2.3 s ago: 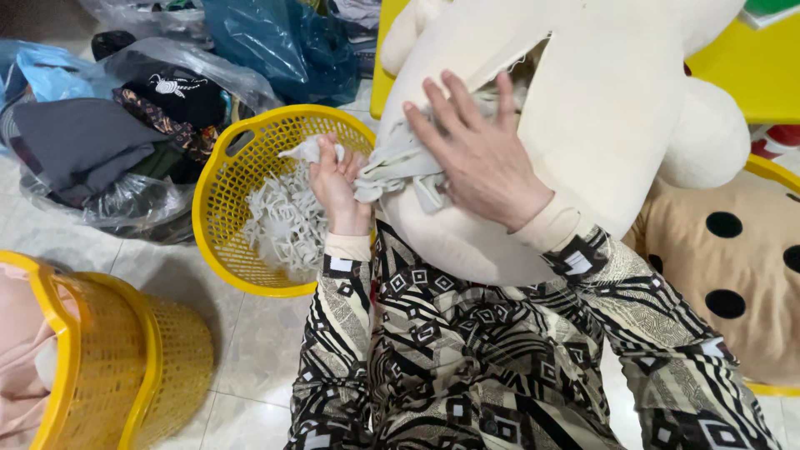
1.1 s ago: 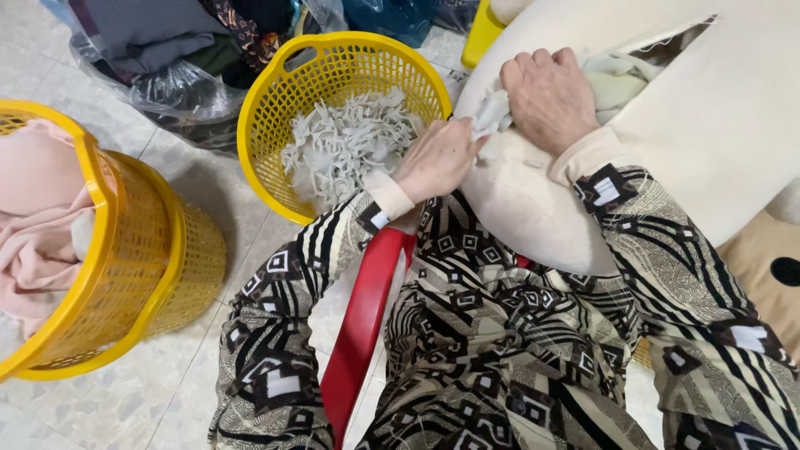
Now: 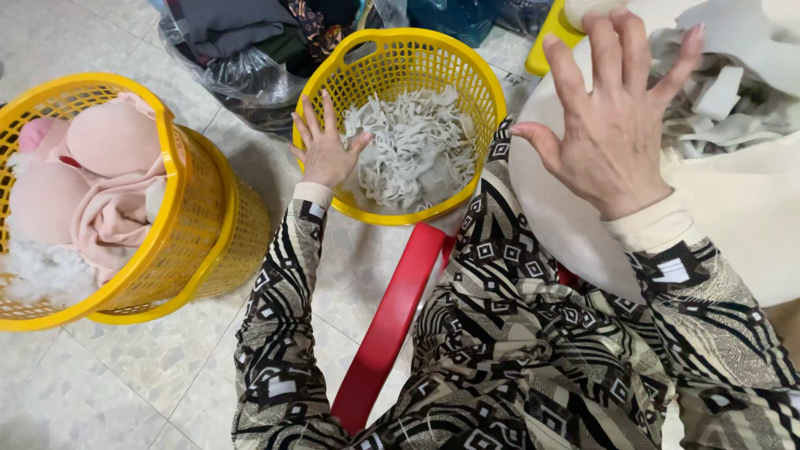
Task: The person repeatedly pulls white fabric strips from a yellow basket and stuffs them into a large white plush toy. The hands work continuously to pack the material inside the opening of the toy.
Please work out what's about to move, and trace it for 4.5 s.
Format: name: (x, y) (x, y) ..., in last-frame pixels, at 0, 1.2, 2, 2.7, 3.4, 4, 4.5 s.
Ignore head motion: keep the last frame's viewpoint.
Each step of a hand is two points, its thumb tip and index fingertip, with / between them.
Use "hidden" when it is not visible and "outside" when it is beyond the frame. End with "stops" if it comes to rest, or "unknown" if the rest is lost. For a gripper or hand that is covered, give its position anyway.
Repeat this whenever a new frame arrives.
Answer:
large white plush toy: (694, 169) outside (799, 126) (746, 116) (746, 116) outside outside
bundle of white fabric strips: hidden hidden hidden hidden hidden outside (794, 23)
small white fabric scrap: hidden (635, 52) (486, 84) (389, 104) hidden hidden hidden
left hand: (371, 138)/(323, 94) (603, 96)/(608, 87) (423, 200)/(436, 196) (356, 134)/(343, 95) (487, 128)/(441, 38) outside outside
right hand: (516, 131)/(560, 53) (636, 89)/(666, 32) unknown

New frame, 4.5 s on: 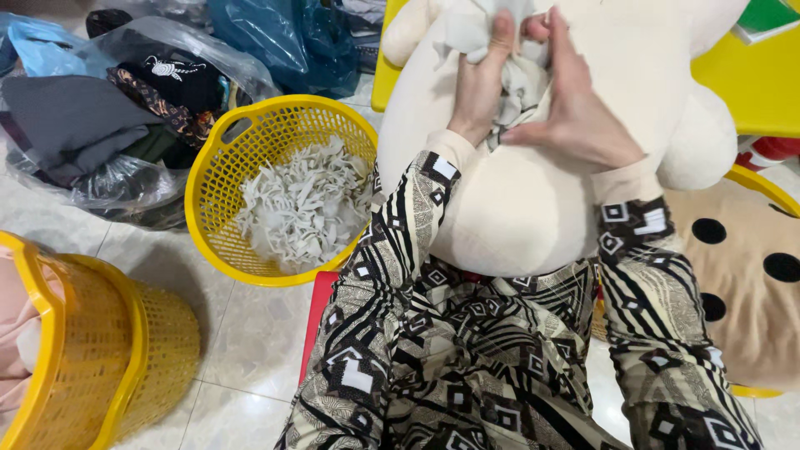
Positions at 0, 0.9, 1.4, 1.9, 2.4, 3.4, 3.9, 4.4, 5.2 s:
large white plush toy: (544, 125) (552, 121) (555, 137) (548, 136) (539, 135) (293, 220) stops
bundle of white fabric strips: (506, 63) (445, 131) (454, 120) (465, 107) (478, 93) (258, 124) (273, 175) (275, 183) (216, 209)
left hand: (500, 24)/(529, 48) (421, 125)/(437, 161) unknown
right hand: (507, 136)/(567, 1) (490, 99)/(486, 89) (568, 44)/(576, 22) unknown

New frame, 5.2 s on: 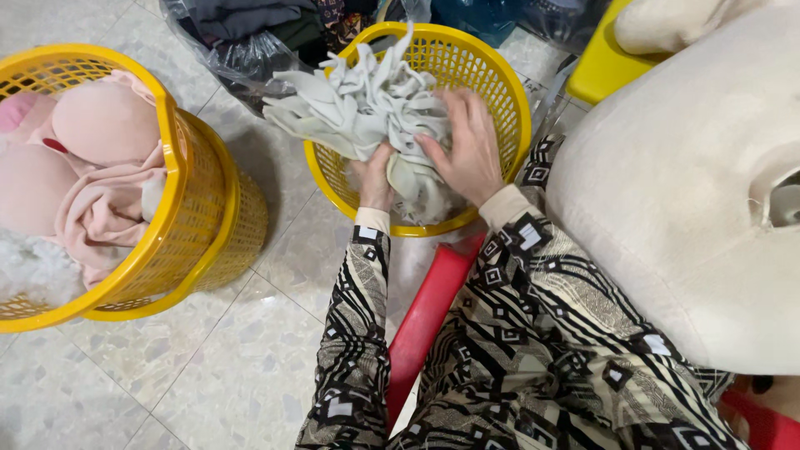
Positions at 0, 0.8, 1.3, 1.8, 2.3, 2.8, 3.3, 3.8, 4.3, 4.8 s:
bundle of white fabric strips: (369, 112) (373, 135) (347, 160) (326, 162) (356, 140) (359, 172) (356, 166) (366, 152) (361, 163) (366, 142)
left hand: (391, 144)/(378, 126) (367, 159)/(355, 148) (343, 175)/(328, 167) (318, 172)/(311, 171) (370, 160)/(357, 144) (349, 184)/(331, 176) (353, 176)/(332, 168) (375, 151)/(354, 139) (362, 145)/(342, 144) (371, 145)/(355, 141)

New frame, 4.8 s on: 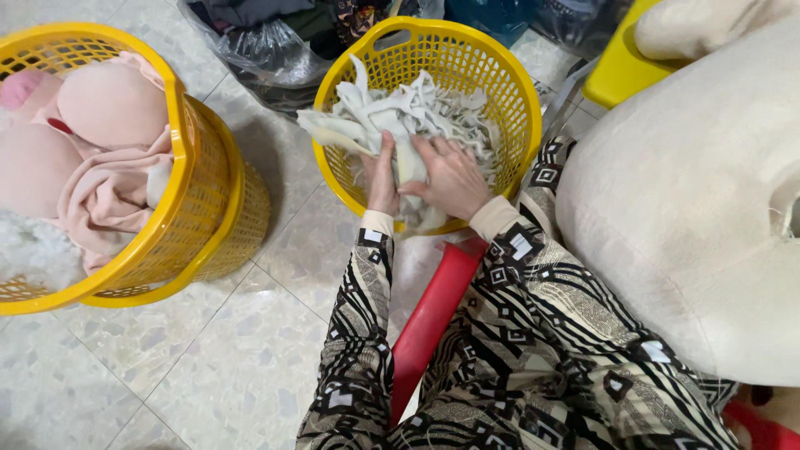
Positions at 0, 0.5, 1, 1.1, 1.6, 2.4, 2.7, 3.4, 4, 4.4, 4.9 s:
bundle of white fabric strips: (381, 131) (403, 121) (400, 126) (395, 124) (450, 110) (480, 111) (535, 99) (528, 109) (510, 109) (503, 122) (533, 121)
left hand: (386, 134)/(368, 129) (407, 151)/(379, 130) (405, 147)/(377, 125) (406, 145)/(380, 123) (421, 127)/(407, 104) (461, 142)/(462, 119) (398, 95)/(404, 83) (389, 109)/(373, 84) (478, 121)/(471, 97) (470, 131)/(481, 111) (320, 57)/(318, 19)
right hand: (408, 182)/(418, 143) (447, 131)/(443, 122) (452, 144)/(443, 131) (450, 147)/(444, 117) (450, 139)/(462, 102) (484, 127)/(489, 108) (532, 128)/(565, 113) (514, 135)/(537, 113) (519, 129)/(500, 112) (487, 146)/(485, 128) (525, 143)/(541, 133)

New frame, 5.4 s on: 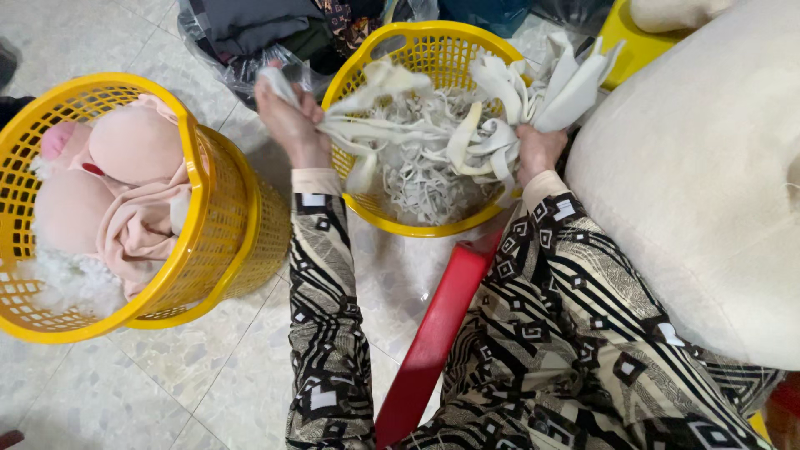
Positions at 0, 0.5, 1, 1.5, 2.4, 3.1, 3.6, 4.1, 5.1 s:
bundle of white fabric strips: (515, 110) (516, 91) (540, 93) (536, 88) (519, 44) (491, 89) (498, 93) (514, 121) (424, 129)
left hand: (267, 89)/(282, 74) (452, 183)/(428, 131) (325, 183)/(340, 184) (303, 182)/(309, 180) (411, 182)/(398, 150) (435, 131)/(427, 124) (441, 120)/(439, 120) (277, 71)/(290, 57) (437, 165)/(422, 129)
right hand: (517, 130)/(543, 117) (511, 114)/(525, 93) (547, 106)/(564, 88) (531, 105)/(548, 88) (560, 17)/outside (487, 115)/(490, 96) (479, 123)/(480, 105) (506, 148)/(517, 134) (425, 177)/(425, 136)

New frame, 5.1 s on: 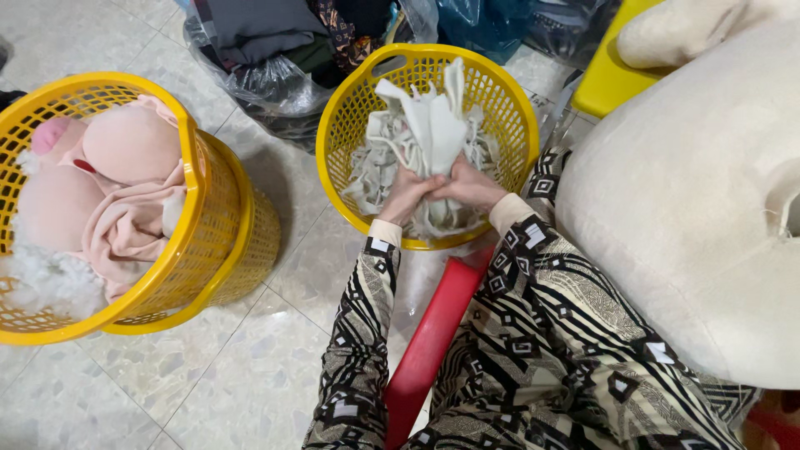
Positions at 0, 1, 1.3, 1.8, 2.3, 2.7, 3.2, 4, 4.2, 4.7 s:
bundle of white fabric strips: (431, 144) (379, 149) (361, 162) (347, 157) (363, 144) (391, 148) (386, 159) (383, 158) (389, 151) (397, 153)
left hand: (442, 179)/(428, 144) (385, 169)/(372, 151) (359, 166)/(341, 149) (355, 159)/(346, 142) (376, 156)/(364, 138) (390, 158)/(379, 142) (359, 168)/(346, 154) (373, 158)/(360, 140) (391, 151)/(382, 131) (359, 155)/(359, 150)
right hand: (430, 191)/(432, 151) (476, 88)/(497, 71) (484, 97)/(500, 77) (465, 137)/(475, 95) (406, 182)/(413, 150) (448, 129)/(442, 120) (507, 58)/(505, 50) (431, 168)/(432, 135) (412, 180)/(420, 144) (470, 101)/(470, 96)

